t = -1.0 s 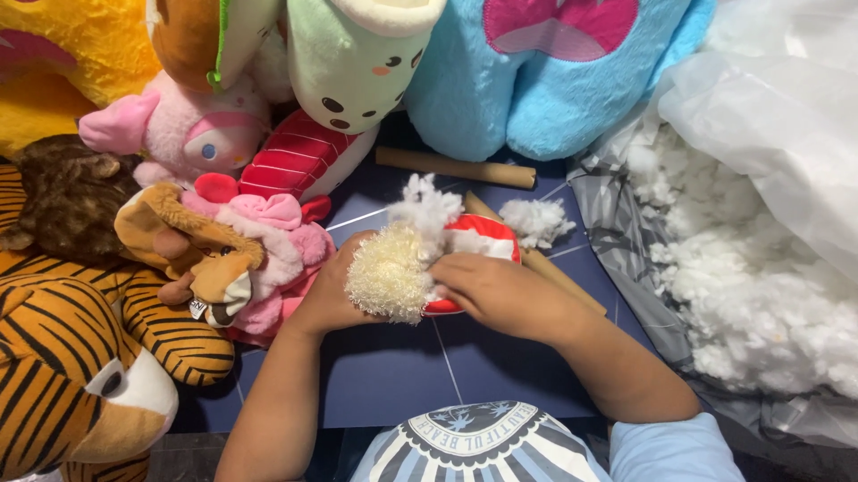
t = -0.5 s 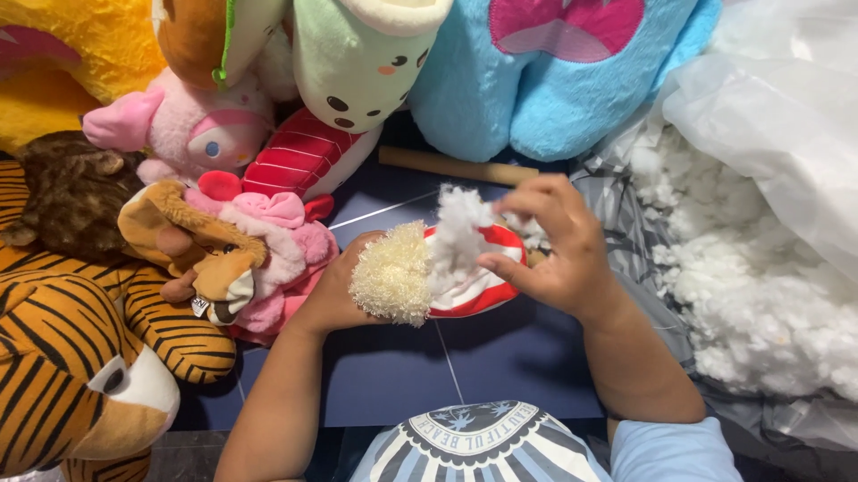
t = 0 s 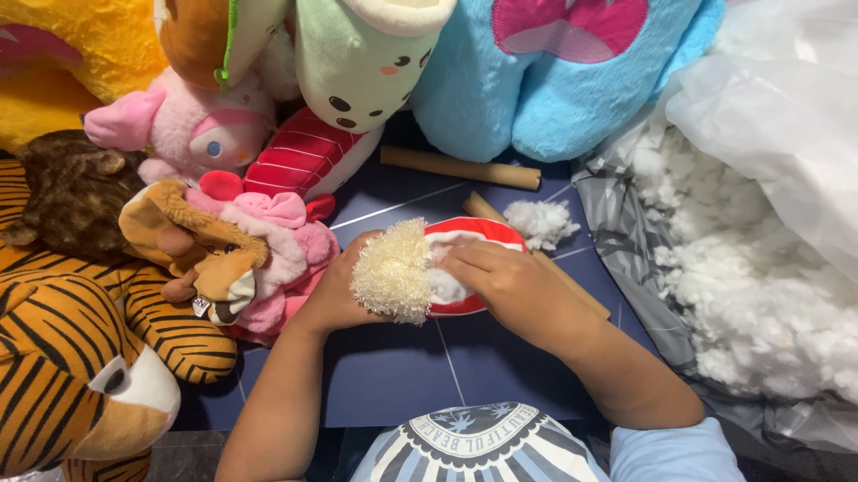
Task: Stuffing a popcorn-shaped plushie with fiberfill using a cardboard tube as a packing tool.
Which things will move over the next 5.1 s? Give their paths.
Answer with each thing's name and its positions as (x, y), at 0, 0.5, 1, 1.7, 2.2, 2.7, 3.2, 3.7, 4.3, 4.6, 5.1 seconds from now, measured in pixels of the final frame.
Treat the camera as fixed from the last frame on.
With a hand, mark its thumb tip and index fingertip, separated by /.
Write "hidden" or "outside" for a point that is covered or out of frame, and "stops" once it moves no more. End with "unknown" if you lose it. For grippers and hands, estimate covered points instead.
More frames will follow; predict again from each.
red and white striped popcorn plushie: (434, 269) (434, 267) (434, 266) (440, 273) (435, 272) (434, 272) (442, 278) (459, 283) (444, 279) stops
brown cardboard tube: (460, 167) (460, 167) (460, 167) (460, 167) (460, 167) (460, 167) (463, 172) (501, 216) (527, 187) (559, 177) (667, 227)
tuft of white fiberfill: (448, 264) (451, 260) (446, 268) (443, 279) (444, 282) hidden hidden hidden hidden hidden hidden
left hand: (402, 319)/(387, 237) (402, 317)/(387, 235) (399, 313)/(385, 237) (414, 318)/(399, 242) (411, 317)/(394, 242) (406, 312)/(390, 242) (408, 310)/(393, 240) (423, 293)/(408, 248) (409, 299)/(393, 244) (405, 292)/(388, 238) (409, 299)/(387, 237)
right hand: (465, 274)/(443, 264) (479, 288)/(468, 265) (463, 303)/(457, 281) (452, 304)/(453, 289) (463, 297)/(447, 277) (418, 326)/(425, 287) (521, 200)/(517, 172) (592, 126)/(593, 123) (574, 223)/(556, 179) (603, 191)/(625, 159) (796, 190)/(782, 198)

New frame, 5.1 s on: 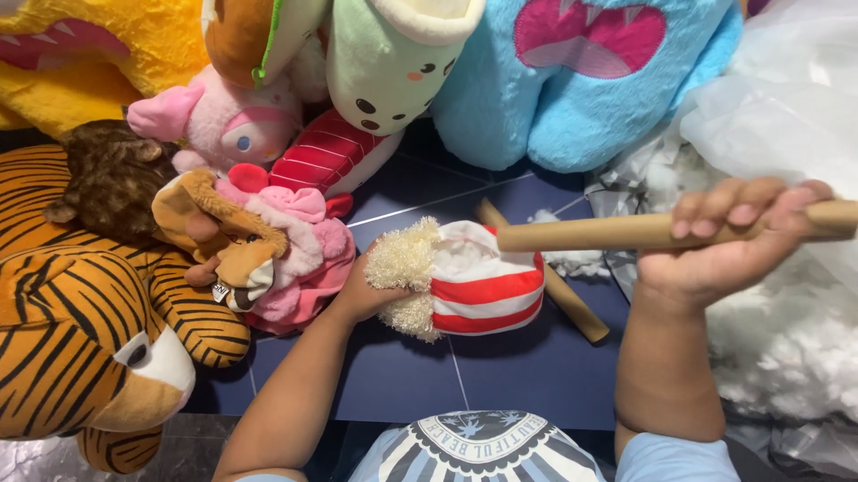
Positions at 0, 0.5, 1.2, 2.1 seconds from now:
red and white striped popcorn plushie: (453, 278) (457, 275) (452, 293) (458, 296)
brown cardboard tube: (670, 230) (579, 223) (538, 238) (582, 264)
left hand: (416, 296)/(398, 236) (422, 291)/(398, 240) (422, 300)/(411, 258) (425, 291)/(417, 254)
right hand: (797, 198)/(783, 205) (659, 175)/(668, 190) (574, 194)/(595, 199) (614, 234)/(641, 237)

